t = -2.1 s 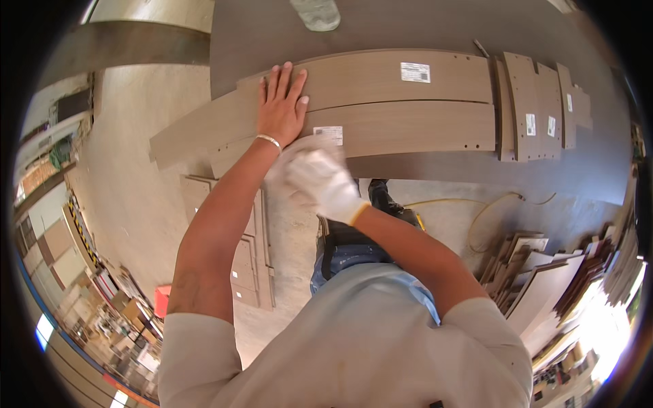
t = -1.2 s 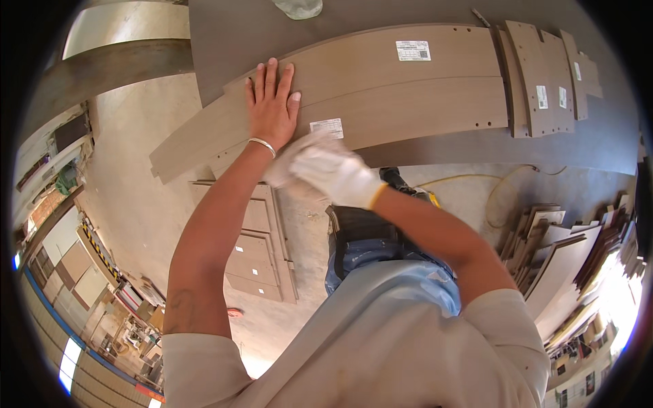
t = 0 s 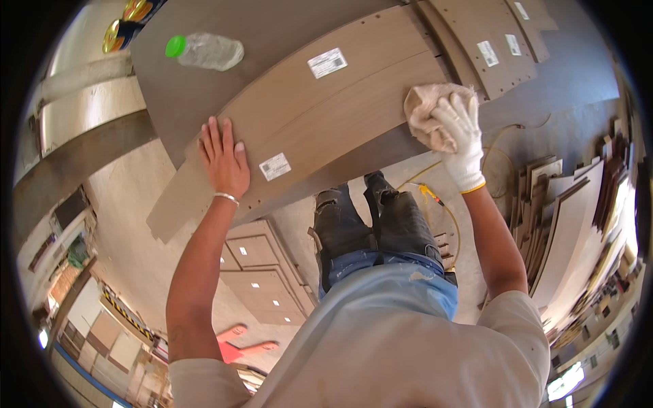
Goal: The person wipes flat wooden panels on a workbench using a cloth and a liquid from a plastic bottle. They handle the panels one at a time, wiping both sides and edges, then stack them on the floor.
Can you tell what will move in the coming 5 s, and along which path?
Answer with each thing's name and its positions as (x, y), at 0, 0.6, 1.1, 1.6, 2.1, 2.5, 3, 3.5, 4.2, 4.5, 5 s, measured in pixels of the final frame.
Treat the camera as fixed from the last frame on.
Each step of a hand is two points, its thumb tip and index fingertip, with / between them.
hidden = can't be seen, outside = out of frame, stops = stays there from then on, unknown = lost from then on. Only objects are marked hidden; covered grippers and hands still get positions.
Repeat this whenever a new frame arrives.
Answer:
beige wiping cloth: (434, 115) (274, 207) (363, 150) (481, 91) (481, 164) (466, 175) (452, 165) (443, 166) (401, 147) (386, 135) (430, 110)
long brown drilled panel: (339, 128) (339, 128) (339, 128) (339, 128) (359, 111) (339, 109) (342, 121) stops
long brown drilled panel: (309, 84) (309, 84) (309, 84) (309, 84) (309, 84) (309, 84) (309, 84) (294, 70) (310, 71) (306, 74) (323, 62)
left hand: (240, 141)/(228, 116) (253, 133)/(237, 111) (251, 133)/(233, 110) (281, 151)/(268, 123) (305, 169)/(301, 138) (302, 154)/(278, 106) (305, 143)/(286, 101) (271, 99)/(249, 74) (283, 117)/(271, 76) (287, 115)/(271, 70) (314, 136)/(295, 93)
right hand: (441, 126)/(436, 111) (287, 224)/(267, 215) (366, 174)/(354, 157) (479, 111)/(477, 106) (483, 177)/(488, 160) (469, 186)/(472, 171) (458, 173)/(459, 159) (449, 176)/(452, 161) (411, 144)/(405, 131) (394, 127)/(388, 117) (409, 135)/(416, 116)

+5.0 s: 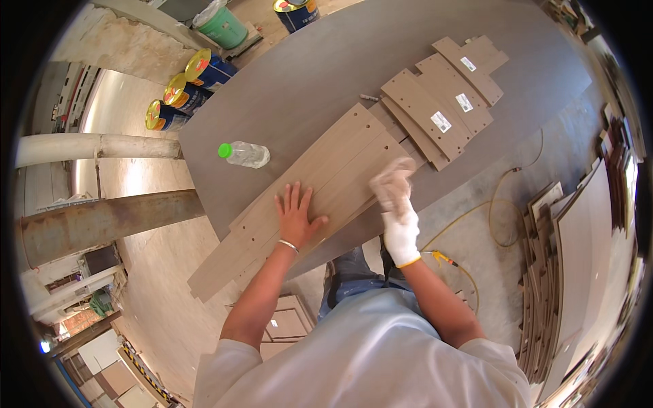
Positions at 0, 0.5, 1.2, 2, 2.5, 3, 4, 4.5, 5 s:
beige wiping cloth: (393, 184) (369, 132) (385, 144) (303, 178) (376, 139) (383, 144) (379, 137) (387, 132) (402, 151)
left hand: (324, 218)/(308, 187) (313, 212)/(296, 192) (313, 211)/(294, 191) (315, 216)/(300, 194) (308, 212)/(289, 193) (310, 212)/(299, 191) (312, 211)/(300, 189) (308, 211)/(295, 189) unknown
right hand: (381, 204)/(384, 190) (367, 151)/(370, 143) (378, 159)/(380, 135) (305, 195)/(301, 185) (375, 156)/(377, 144) (386, 162)/(388, 145) (378, 151)/(384, 136) (383, 151)/(387, 138) (396, 172)/(401, 151)

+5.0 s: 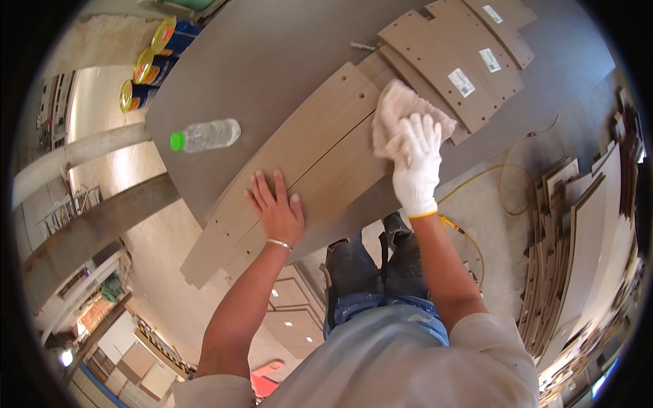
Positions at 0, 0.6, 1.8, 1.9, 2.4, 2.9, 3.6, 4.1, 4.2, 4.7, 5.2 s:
beige wiping cloth: (406, 122) (321, 212) (485, 95) (506, 103) (325, 103) (275, 95) (308, 96) (315, 100) (284, 134) (248, 254) (247, 254)
clear plastic bottle with green cap: (207, 136) (207, 136) (207, 136) (207, 136) (226, 122) (194, 153) (199, 159) (192, 164) stops
right hand: (399, 150)/(406, 124) (324, 242)/(318, 220) (491, 117)/(488, 99) (538, 134)/(515, 100) (337, 106)/(334, 94) (280, 92)/(283, 86) (316, 78)/(312, 73) (330, 127)/(301, 102) (298, 154)/(267, 137) (260, 255)/(253, 255) (261, 253)/(252, 256)

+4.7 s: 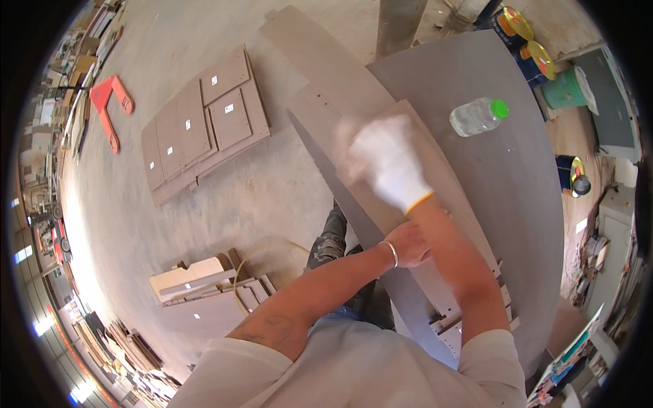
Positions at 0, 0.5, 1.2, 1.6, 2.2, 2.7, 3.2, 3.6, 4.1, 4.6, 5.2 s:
beige wiping cloth: (362, 148) (361, 145) (430, 149) (422, 215) (412, 195) (441, 244) (397, 249) (352, 187) (420, 285) (484, 286) (449, 246)
left hand: (434, 251)/(451, 229) (434, 253)/(452, 231) (436, 256)/(451, 238) (377, 174)/(406, 145) (371, 163)/(399, 141) (374, 150)/(402, 138) (373, 147)/(401, 137) (374, 144)/(404, 137) (373, 148)/(400, 137) (366, 156)/(393, 143) (371, 176)/(394, 154)
right hand: (362, 165)/(360, 154) (364, 166)/(360, 153) (435, 171)/(438, 147) (406, 224)/(418, 206) (402, 211)/(411, 204) (418, 238)/(426, 235) (378, 251)/(386, 245) (332, 198)/(343, 181) (399, 280)/(410, 276) (467, 282)/(474, 281) (466, 267)/(468, 247)

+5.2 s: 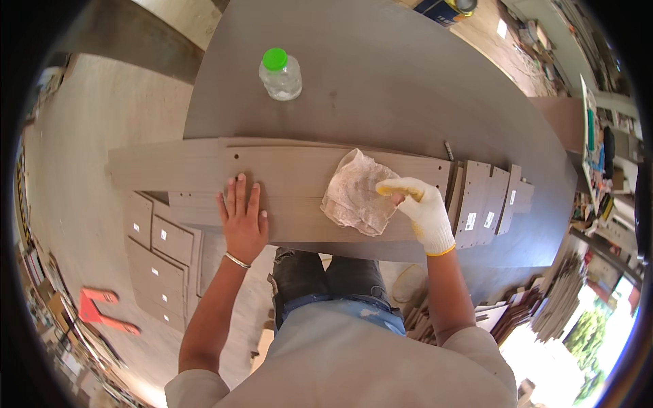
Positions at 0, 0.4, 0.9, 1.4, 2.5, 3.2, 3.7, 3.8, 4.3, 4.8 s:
small metal utility knife: (449, 151) (449, 151) (449, 151) (453, 147) (251, 201) (252, 209) (253, 208) (253, 209) (232, 205) (257, 203)
left hand: (262, 212)/(257, 182) (304, 212)/(298, 186) (381, 214)/(378, 210) (296, 281)/(295, 283) (347, 186)/(340, 161) (367, 182)/(364, 157) (359, 179)/(355, 154) (356, 181)/(352, 156) (346, 188)/(339, 162) (367, 190)/(363, 163)
right hand: (397, 204)/(383, 187) (386, 196)/(377, 191) (384, 211)/(379, 206) (457, 147)/(460, 143) (253, 213)/(235, 205) (251, 215)/(237, 224) (252, 218)/(237, 226) (252, 219)/(238, 227) (227, 230)/(222, 224) (250, 223)/(241, 222)

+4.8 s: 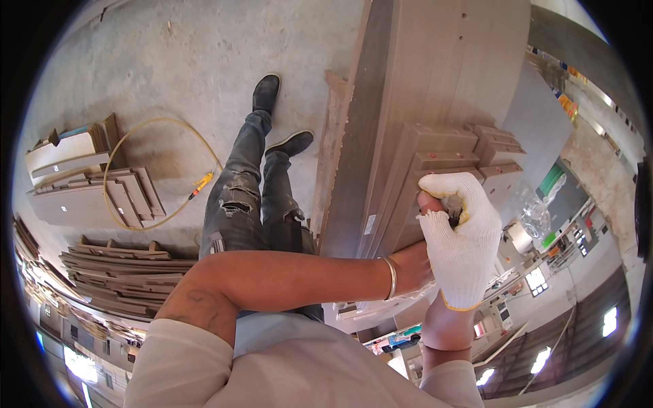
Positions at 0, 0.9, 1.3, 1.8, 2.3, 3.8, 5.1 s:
beige wiping cloth: (413, 295) (413, 295) (413, 295) (413, 295) (413, 295) (454, 205) (372, 327)
long brown drilled panel: (413, 224) (413, 224) (413, 224) (413, 224) (413, 224) (413, 224) (354, 255)
long brown drilled panel: (500, 184) (500, 184) (500, 184) (500, 184) (500, 184) (500, 184) (439, 229)
small metal utility knife: (452, 207) (455, 219) (456, 204) (517, 257) (450, 255) (450, 269) (450, 269)
left hand: (417, 269)/(438, 257) (426, 264)/(445, 250) (421, 272)/(434, 258) (411, 254)/(430, 240) (410, 235)/(444, 218) (381, 235)/(415, 214) (310, 221)/(370, 226)
right hand: (427, 203)/(429, 184) (422, 209)/(427, 169) (424, 192)/(422, 165) (496, 230)/(474, 195) (445, 248)/(447, 245) (386, 187)/(414, 170) (400, 268)/(432, 268)

